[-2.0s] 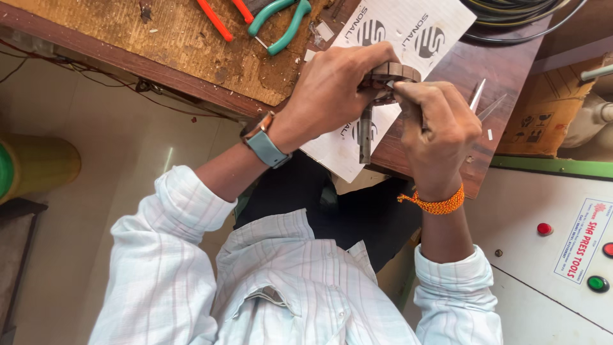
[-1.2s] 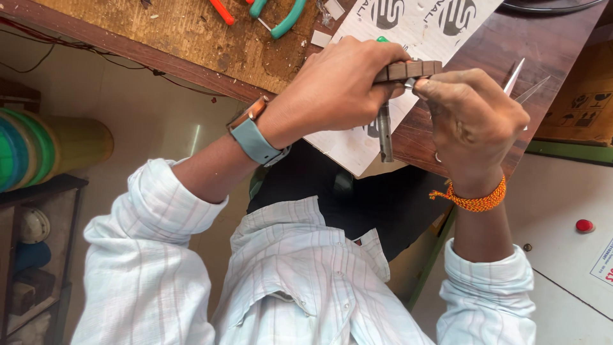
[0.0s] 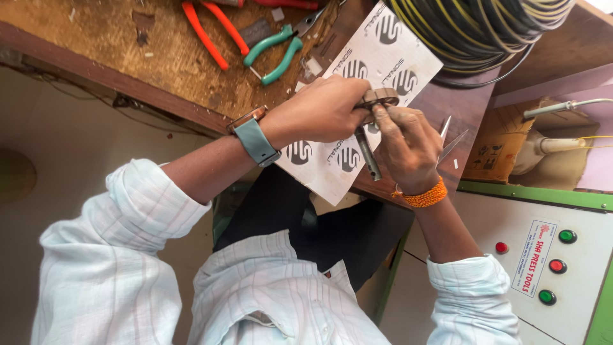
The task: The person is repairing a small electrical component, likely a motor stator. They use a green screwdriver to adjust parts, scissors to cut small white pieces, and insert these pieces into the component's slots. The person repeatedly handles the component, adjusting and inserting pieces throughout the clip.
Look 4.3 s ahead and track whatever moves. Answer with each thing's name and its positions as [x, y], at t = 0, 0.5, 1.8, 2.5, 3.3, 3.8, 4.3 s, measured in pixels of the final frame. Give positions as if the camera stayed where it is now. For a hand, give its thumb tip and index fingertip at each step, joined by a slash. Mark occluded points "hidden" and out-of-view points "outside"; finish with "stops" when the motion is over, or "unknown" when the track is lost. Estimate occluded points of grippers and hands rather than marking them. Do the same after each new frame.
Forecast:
round metal stator with copper windings and shaft: [375, 99] [375, 101] [360, 136] [365, 139] [366, 153] [361, 146] [365, 141]
left hand: [365, 111]/[356, 108] [369, 116]/[362, 115] [355, 156]/[368, 117] [366, 149]/[358, 124] [365, 164]/[356, 130] [361, 164]/[348, 139] [365, 151]/[350, 121]
right hand: [380, 111]/[378, 106] [394, 128]/[380, 109] [361, 151]/[375, 117] [364, 147]/[374, 124] [366, 167]/[380, 142] [368, 154]/[377, 144] [370, 149]/[387, 129]

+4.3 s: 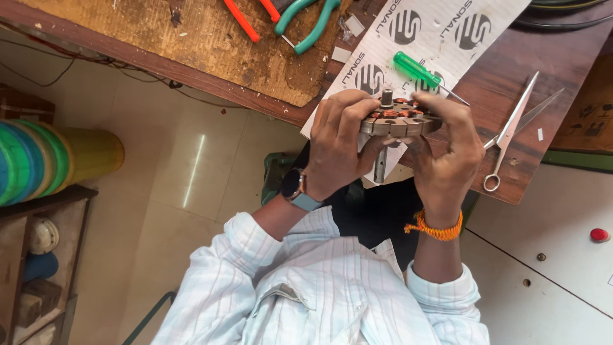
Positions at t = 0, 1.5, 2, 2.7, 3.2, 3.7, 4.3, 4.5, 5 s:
round metal stator with copper windings and shaft: [397, 121] [399, 102] [404, 92] [411, 96] [418, 98] [428, 91] [424, 98] [424, 101] [426, 93]
green-handled screwdriver: [428, 79] [445, 60] [539, 121] [496, 104] [505, 114] [500, 128] [506, 88] [497, 93] [496, 99]
left hand: [396, 132]/[376, 99] [392, 122]/[404, 76] [394, 106]/[408, 70] [412, 109]/[423, 74] [417, 100]/[424, 76] [420, 93]/[425, 73] [430, 90]/[430, 74] [431, 95]/[435, 68] [431, 87]/[413, 74]
right hand: [401, 131]/[425, 104] [455, 69]/[444, 26] [518, 121]/[567, 99] [470, 107]/[507, 85] [487, 98]/[516, 90] [484, 114]/[511, 106] [488, 86]/[521, 62] [471, 94]/[505, 71] [468, 94]/[499, 70]

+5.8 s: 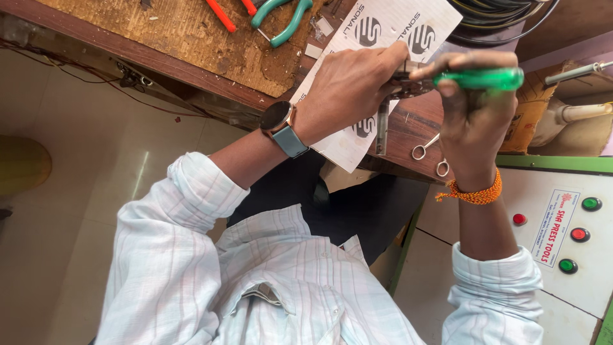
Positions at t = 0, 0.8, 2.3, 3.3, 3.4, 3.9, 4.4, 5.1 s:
round metal stator with copper windings and shaft: [400, 83] [389, 70] [392, 58] stops
green-handled screwdriver: [462, 80] [403, 32] stops
steel scissors: [439, 138] [439, 138] [439, 138] [439, 138] [477, 133] [482, 127] [484, 135] [489, 177]
small white insulation paper piece: [313, 51] [313, 51] hidden hidden hidden [264, 70] [251, 102] [336, 135]
left hand: [403, 86]/[387, 69] [376, 72]/[393, 51] [327, 37]/outside [306, 42]/[315, 22] [304, 42]/[310, 29] [277, 72]/[268, 47] [258, 100]/[253, 95] [327, 133]/[328, 131]
right hand: [443, 85]/[461, 65] [442, 30]/[447, 20] [465, 140]/[468, 129] [436, 158]/[445, 143] [434, 166]/[435, 143] [445, 158]/[453, 163] [458, 161]/[476, 149] [455, 205]/[483, 181]

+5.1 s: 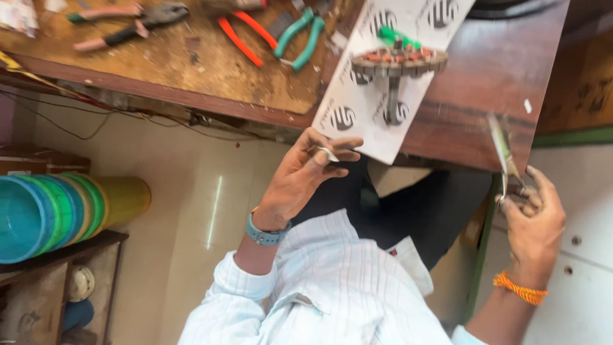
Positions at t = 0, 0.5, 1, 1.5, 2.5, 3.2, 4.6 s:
steel scissors: [507, 165] [493, 187] [409, 200] [402, 200] [455, 175] [439, 189] [373, 202]
small white insulation paper piece: [328, 154] [419, 159] [408, 168] [394, 166] [388, 191] hidden [362, 168]
left hand: [325, 154]/[327, 151] [417, 156]/[419, 150] [409, 161]/[406, 160] [394, 160]/[392, 161] [383, 193]/[384, 185] [379, 210]/[388, 204] [359, 164]/[358, 166]
right hand: [503, 199]/[532, 167] [444, 219]/[451, 202] [403, 256]/[384, 220] [398, 249]/[384, 224] [394, 194]/[404, 182] [386, 204]/[396, 190] [374, 260]/[353, 231]

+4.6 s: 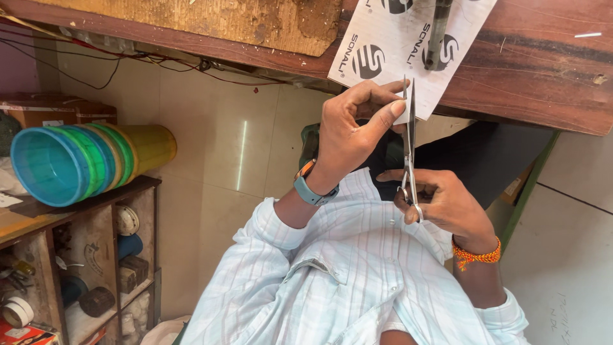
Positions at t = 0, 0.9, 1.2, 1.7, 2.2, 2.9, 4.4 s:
steel scissors: [410, 153] [404, 148] [401, 149] [406, 159] [548, 152] [551, 123] [428, 150]
small white insulation paper piece: [401, 111] [393, 110] [390, 113] [373, 98] [428, 125] [450, 152] [417, 104]
left hand: [398, 106]/[397, 107] [390, 102]/[389, 103] [386, 105]/[384, 107] [367, 88]/[370, 88] [414, 122]/[411, 123] [432, 149]/[440, 137] [411, 102]/[414, 94]
right hand: [401, 223]/[382, 182] [407, 221]/[385, 179] [396, 214]/[383, 180] [401, 212]/[388, 187] [449, 156]/[473, 121] [463, 152]/[480, 138] [418, 220]/[407, 180]

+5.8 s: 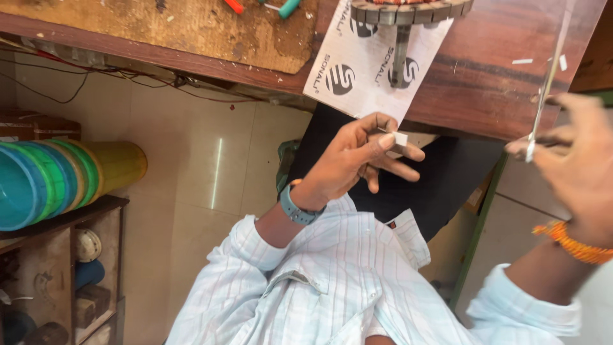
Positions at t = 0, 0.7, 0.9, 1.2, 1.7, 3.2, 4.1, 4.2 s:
steel scissors: [547, 86] [572, 34] stops
small white insulation paper piece: [399, 139] [404, 129] [401, 127] [414, 131] hidden [405, 127] [380, 124] hidden
left hand: [385, 135]/[392, 136] [395, 130]/[396, 126] [399, 128]/[397, 126] [409, 129]/[409, 128] [401, 124]/[402, 125] [390, 129]/[396, 117] [371, 127]/[371, 119] [374, 132]/[376, 122]
right hand: [517, 147]/[555, 107] [405, 133]/[415, 119] [410, 131]/[413, 122] [424, 129]/[429, 129] [419, 127]/[418, 124] [404, 125]/[412, 114] [386, 128]/[392, 120] [384, 133]/[391, 127]

